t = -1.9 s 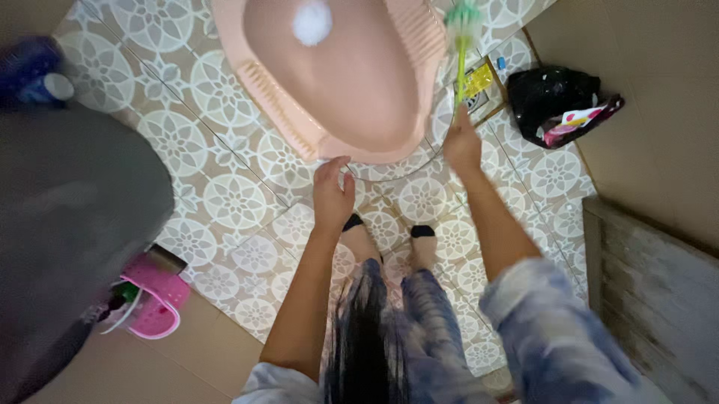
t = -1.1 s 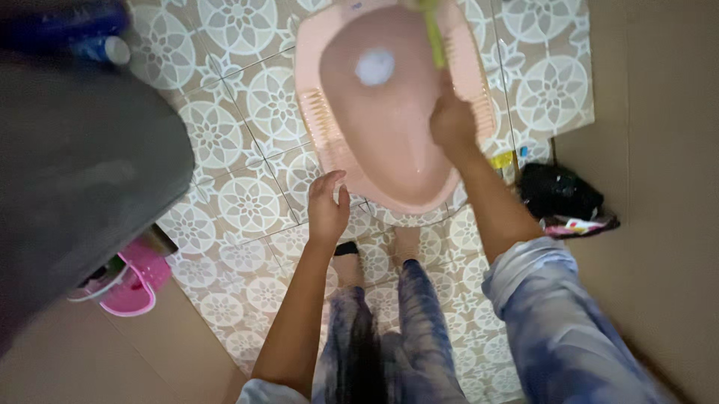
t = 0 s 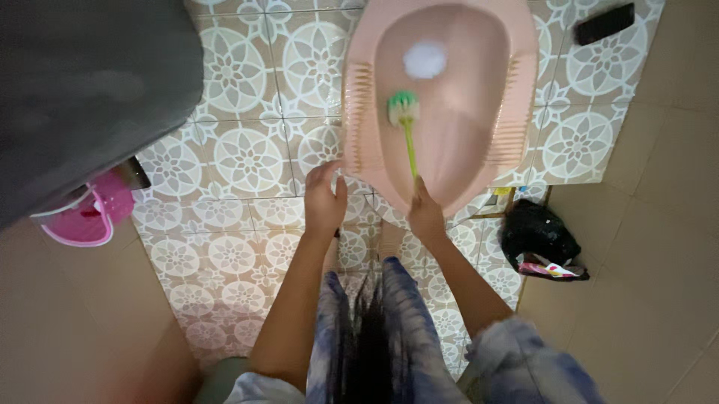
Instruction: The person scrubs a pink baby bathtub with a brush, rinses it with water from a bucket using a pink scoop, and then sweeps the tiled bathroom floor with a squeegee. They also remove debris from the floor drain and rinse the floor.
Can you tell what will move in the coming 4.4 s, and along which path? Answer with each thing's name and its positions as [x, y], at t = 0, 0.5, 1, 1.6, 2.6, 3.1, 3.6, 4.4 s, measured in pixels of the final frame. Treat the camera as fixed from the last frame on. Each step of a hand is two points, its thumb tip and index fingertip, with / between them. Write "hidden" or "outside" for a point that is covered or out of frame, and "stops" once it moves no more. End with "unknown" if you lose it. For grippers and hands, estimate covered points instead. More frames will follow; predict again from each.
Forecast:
green toilet brush: [409, 144] [419, 120] [437, 104] [473, 99] [449, 80] [440, 80] [401, 97] [440, 199]
left hand: [340, 178]/[340, 162] [333, 189]/[333, 173] [328, 193]/[328, 178] [327, 196]/[328, 181] [322, 186]/[323, 171] [314, 184]/[313, 170] [312, 188]/[313, 173] [338, 216]/[340, 202]
right hand: [416, 197]/[420, 176] [425, 170]/[429, 151] [438, 150]/[443, 127] [496, 150]/[497, 126] [452, 114]/[454, 105] [437, 117]/[429, 112] [399, 148]/[405, 132] [454, 247]/[456, 226]

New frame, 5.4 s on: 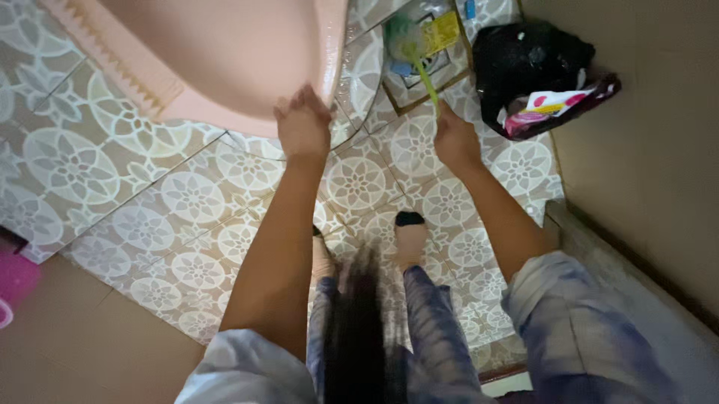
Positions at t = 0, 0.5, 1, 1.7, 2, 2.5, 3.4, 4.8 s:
green toilet brush: [424, 74] [421, 73] [423, 113] [424, 113] [406, 129] [454, 46] [466, 20] [428, 142]
left hand: [334, 110]/[307, 91] [327, 111]/[310, 88] [333, 108]/[313, 91] [330, 107]/[312, 98] [324, 102]/[307, 96] [325, 112]/[305, 96] [324, 116]/[305, 88] [265, 262]/[245, 247]
right hand: [440, 121]/[439, 100] [433, 126]/[437, 99] [438, 173]/[437, 137] [447, 167]/[440, 134] [414, 189]/[418, 159] [445, 85]/[444, 76] [461, 78]/[465, 51] [425, 191]/[422, 176]

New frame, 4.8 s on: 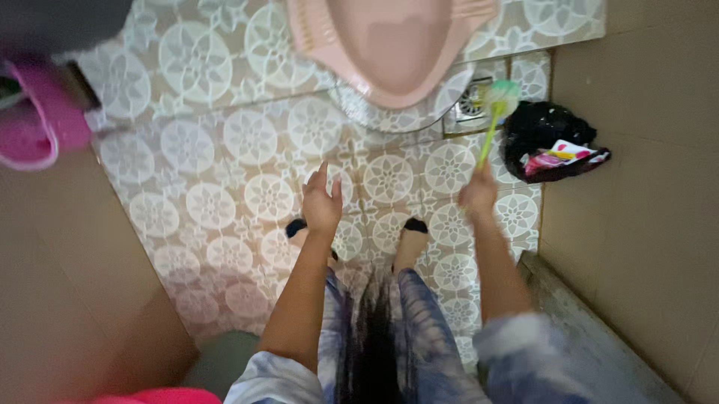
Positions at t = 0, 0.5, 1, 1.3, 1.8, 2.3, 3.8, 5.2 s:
green toilet brush: [491, 129] [375, 156] [366, 123] [378, 125] [357, 105] [273, 126] outside outside
left hand: [337, 179]/[325, 161] [281, 237]/[267, 224] [246, 246]/[231, 233] [244, 245]/[229, 232] [245, 242]/[230, 231] [220, 247]/[205, 233] [175, 11]/outside outside
right hand: [476, 167]/[474, 158] [366, 201]/[368, 182] [346, 172]/[347, 160] [341, 165]/[348, 155] [333, 149]/[339, 151] [253, 164]/[252, 157] outside outside

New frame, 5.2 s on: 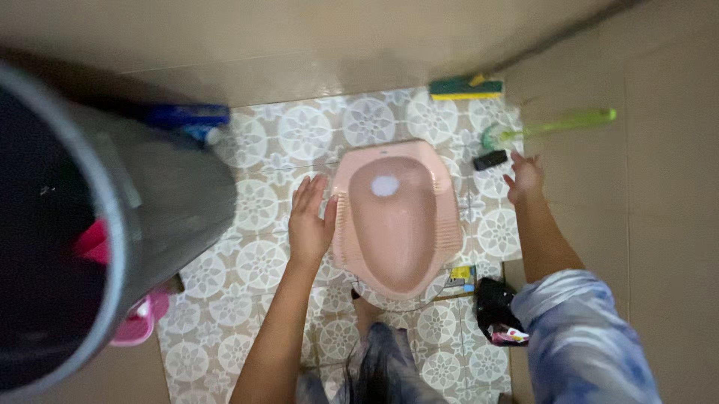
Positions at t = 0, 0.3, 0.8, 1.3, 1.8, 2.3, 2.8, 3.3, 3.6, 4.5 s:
pink water scoop: [93, 242] [93, 242] [93, 242] [142, 216] [132, 194] [19, 189] outside [242, 390] [407, 328] [505, 238]
left hand: [333, 198]/[324, 175] [224, 219]/[199, 200] [5, 307]/outside outside outside outside [96, 245]/[100, 228] [242, 263]/[265, 257] [266, 263]/[286, 266] [256, 270]/[249, 258]
right hand: [517, 150]/[533, 149] [384, 150]/[388, 136] [139, 191]/[141, 184] [172, 183]/[164, 173] [167, 175]/[169, 167] [105, 184]/[118, 185] outside/[26, 288] [317, 309]/[321, 328] [420, 305]/[416, 311] [444, 235]/[481, 228]

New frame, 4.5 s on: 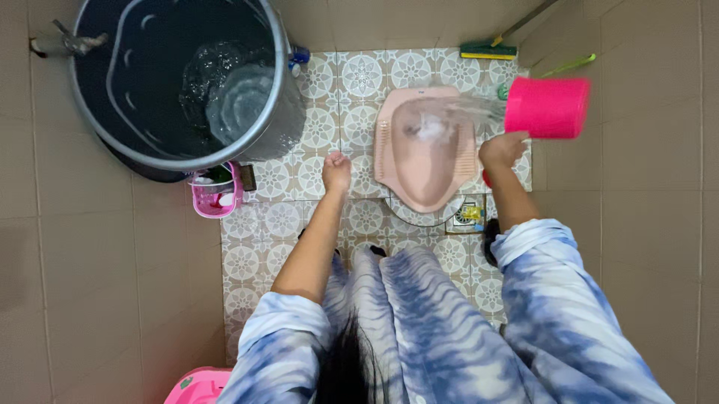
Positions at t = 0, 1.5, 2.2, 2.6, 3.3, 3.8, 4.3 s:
pink water scoop: [545, 109] [206, 96] [103, 95] [119, 133] [376, 178] [470, 55] outside
left hand: [346, 159]/[339, 153] [150, 157]/[102, 140] [168, 161]/[126, 150] [197, 187]/[158, 183] [286, 218]/[264, 205] [294, 174]/[276, 156] [230, 129]/[217, 116]
right hand: [493, 144]/[522, 138] [257, 128]/[265, 127] [224, 125]/[230, 131] [263, 155]/[265, 168] [391, 175]/[389, 179] [444, 100]/[459, 95] [353, 71]/[357, 49]

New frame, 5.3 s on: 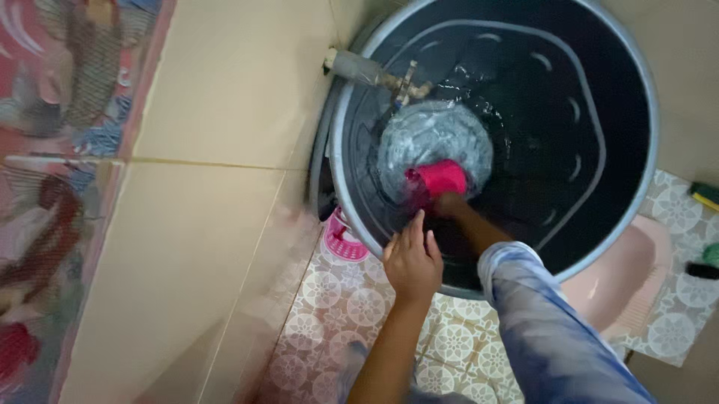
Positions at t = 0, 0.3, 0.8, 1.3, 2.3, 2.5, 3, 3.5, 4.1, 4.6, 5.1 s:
pink water scoop: [437, 183] [398, 174] [568, 258] outside outside outside outside outside [624, 290] [500, 161] [430, 167]
left hand: [430, 232]/[420, 212] [423, 231]/[411, 212] [425, 261]/[411, 245] outside outside outside outside outside [406, 336]/[396, 320] [399, 245]/[380, 209] [397, 234]/[381, 195]
right hand: [425, 204]/[432, 196] [428, 188]/[426, 197] [590, 340]/[554, 346] outside outside outside outside outside [605, 345]/[611, 339] [490, 185]/[491, 179] [437, 182]/[442, 178]

